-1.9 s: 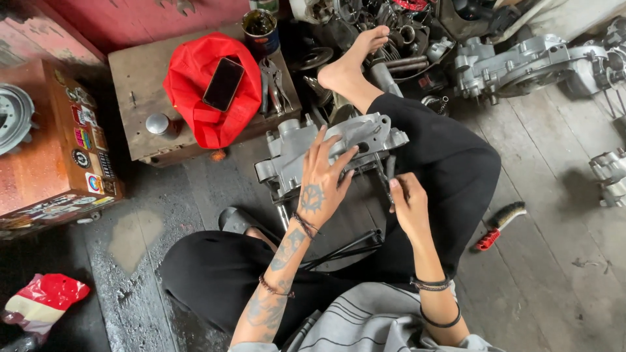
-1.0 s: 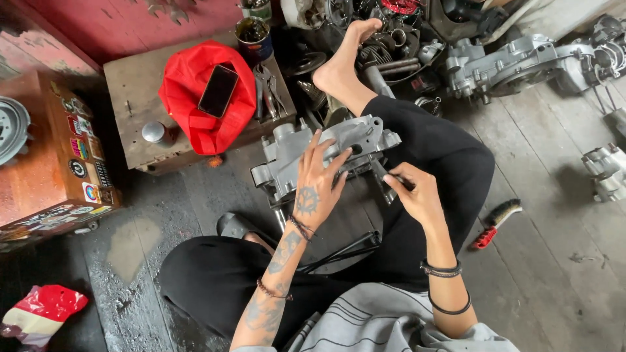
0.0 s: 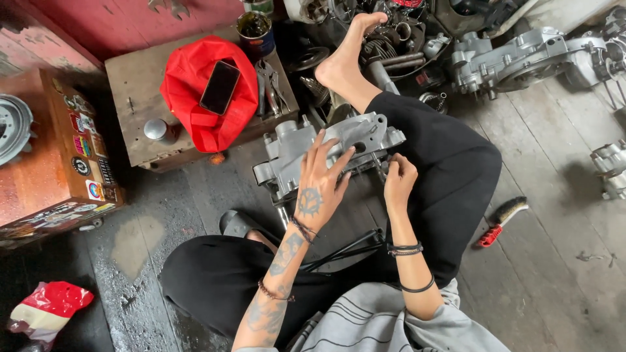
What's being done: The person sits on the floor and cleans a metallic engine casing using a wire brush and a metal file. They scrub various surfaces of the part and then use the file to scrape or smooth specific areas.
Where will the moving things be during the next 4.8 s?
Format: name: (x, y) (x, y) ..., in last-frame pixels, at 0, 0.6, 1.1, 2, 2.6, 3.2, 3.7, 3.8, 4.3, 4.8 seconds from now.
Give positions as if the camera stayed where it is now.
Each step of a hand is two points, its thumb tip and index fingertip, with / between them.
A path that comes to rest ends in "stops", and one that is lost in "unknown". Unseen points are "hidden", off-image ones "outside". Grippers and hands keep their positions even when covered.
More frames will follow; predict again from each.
bent grey metal file: (389, 162) (403, 163) (413, 156) (423, 151) (418, 161) (420, 142) (420, 149) (418, 161) (372, 191) (367, 183)
right hand: (394, 166)/(390, 173) (393, 162)/(391, 168) (404, 154)/(402, 162) (416, 147)/(414, 153) (388, 164)/(400, 165) (384, 148)/(399, 149) (388, 153)/(401, 154) (390, 160)/(405, 163) (361, 187)/(366, 187) (360, 183)/(352, 175)

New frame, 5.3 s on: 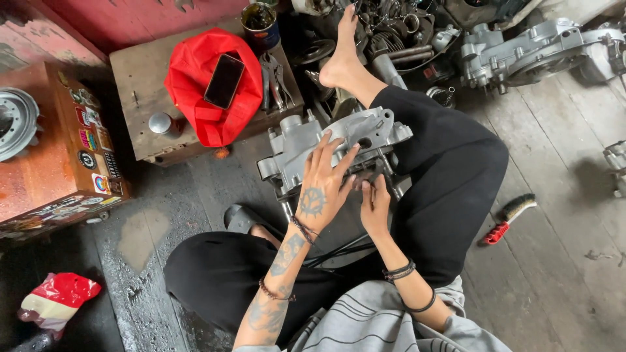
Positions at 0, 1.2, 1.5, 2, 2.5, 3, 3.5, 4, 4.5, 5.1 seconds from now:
bent grey metal file: (374, 179) (391, 178) (370, 184) (360, 190) (366, 177) (371, 175) (373, 178) (390, 205) (380, 173) (381, 165)
left hand: (353, 173)/(356, 147) (348, 172)/(355, 145) (347, 175)/(346, 142) (348, 176)/(347, 145) (345, 179)/(346, 148) (346, 179)/(345, 148) (346, 159)/(332, 125) (351, 159)/(329, 121) stops
right hand: (367, 182)/(361, 182) (394, 181)/(375, 178) (371, 180)/(357, 189) (361, 182)/(352, 194) (367, 171)/(361, 188) (367, 174)/(367, 174) (372, 178)/(370, 179) (396, 210)/(388, 202) (381, 179)/(378, 174) (387, 169)/(381, 158)

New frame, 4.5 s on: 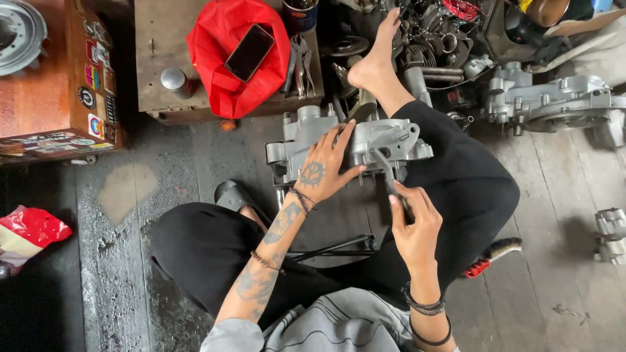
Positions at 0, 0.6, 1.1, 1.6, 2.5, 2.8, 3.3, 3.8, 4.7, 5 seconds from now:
bent grey metal file: (395, 188) (397, 180) (404, 169) (415, 177) (373, 125) (372, 133) (363, 139) (363, 139) (446, 64) (514, 78)
left hand: (365, 166)/(354, 121) (362, 167)/(351, 122) (361, 165)/(351, 120) (362, 166)/(353, 124) (362, 131)/(365, 125) (366, 134)/(374, 127) (359, 141)/(368, 134) (358, 140)/(364, 134) (456, 82)/(425, 44) (399, 139)/(384, 92)
right hand: (395, 194)/(392, 188) (402, 186)/(399, 173) (404, 174)/(400, 165) (412, 170)/(407, 165) (429, 193)/(429, 174) (434, 196)/(426, 189) (422, 195)/(413, 191) (454, 124)/(444, 118) (442, 104)/(438, 99) (530, 96)/(518, 88)

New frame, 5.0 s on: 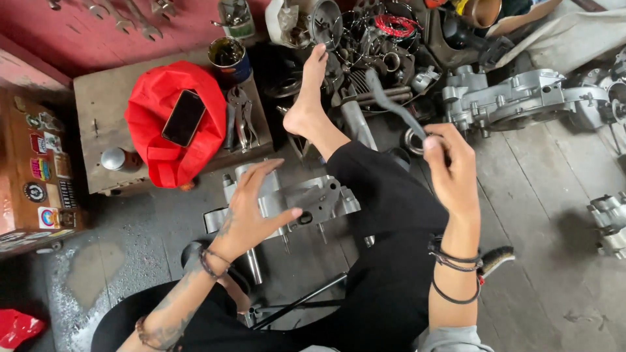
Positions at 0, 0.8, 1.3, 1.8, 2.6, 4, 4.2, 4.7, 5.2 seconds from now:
bent grey metal file: (413, 123) (387, 171) (388, 168) (341, 177) (322, 159) (317, 168) (331, 154) (309, 178) (307, 174)
left hand: (301, 211)/(282, 161) (284, 254)/(269, 185) (264, 237)/(265, 190) (261, 207)/(259, 194) (273, 201)/(267, 202) (282, 241)/(272, 191) (283, 241)/(272, 190) (277, 238)/(269, 192) (275, 240)/(266, 196)
right hand: (432, 140)/(420, 132) (392, 173)/(389, 170) (406, 172)/(409, 165) (367, 165)/(362, 170) (308, 159)/(310, 162) (306, 165)/(311, 173) (321, 148)/(327, 158) (299, 174)/(301, 180) (300, 172)/(296, 175)

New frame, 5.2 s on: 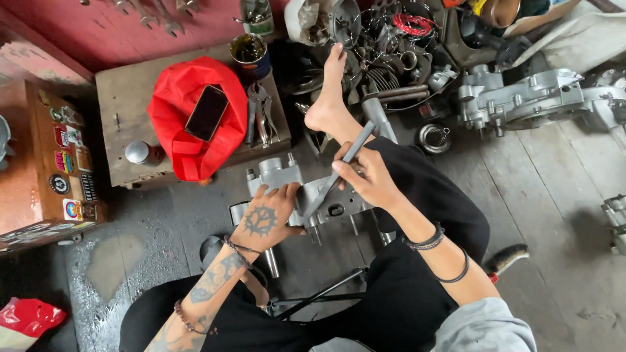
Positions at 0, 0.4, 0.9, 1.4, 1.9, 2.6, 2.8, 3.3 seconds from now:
bent grey metal file: (341, 166) (333, 176) (356, 160) (371, 167) (366, 161) (337, 184) (326, 194) (341, 166)
left hand: (302, 232)/(295, 188) (299, 231)/(295, 187) (301, 229)/(295, 185) (295, 234)/(292, 183) (297, 277)/(293, 219) (289, 290)/(283, 234) (280, 286)/(273, 234) (292, 246)/(267, 185)
right hand: (334, 164)/(330, 166) (323, 178)/(322, 179) (345, 158)/(345, 166) (360, 162)/(358, 171) (356, 160)/(356, 165) (326, 187)/(326, 184) (314, 195)/(317, 199) (332, 165)/(333, 168)

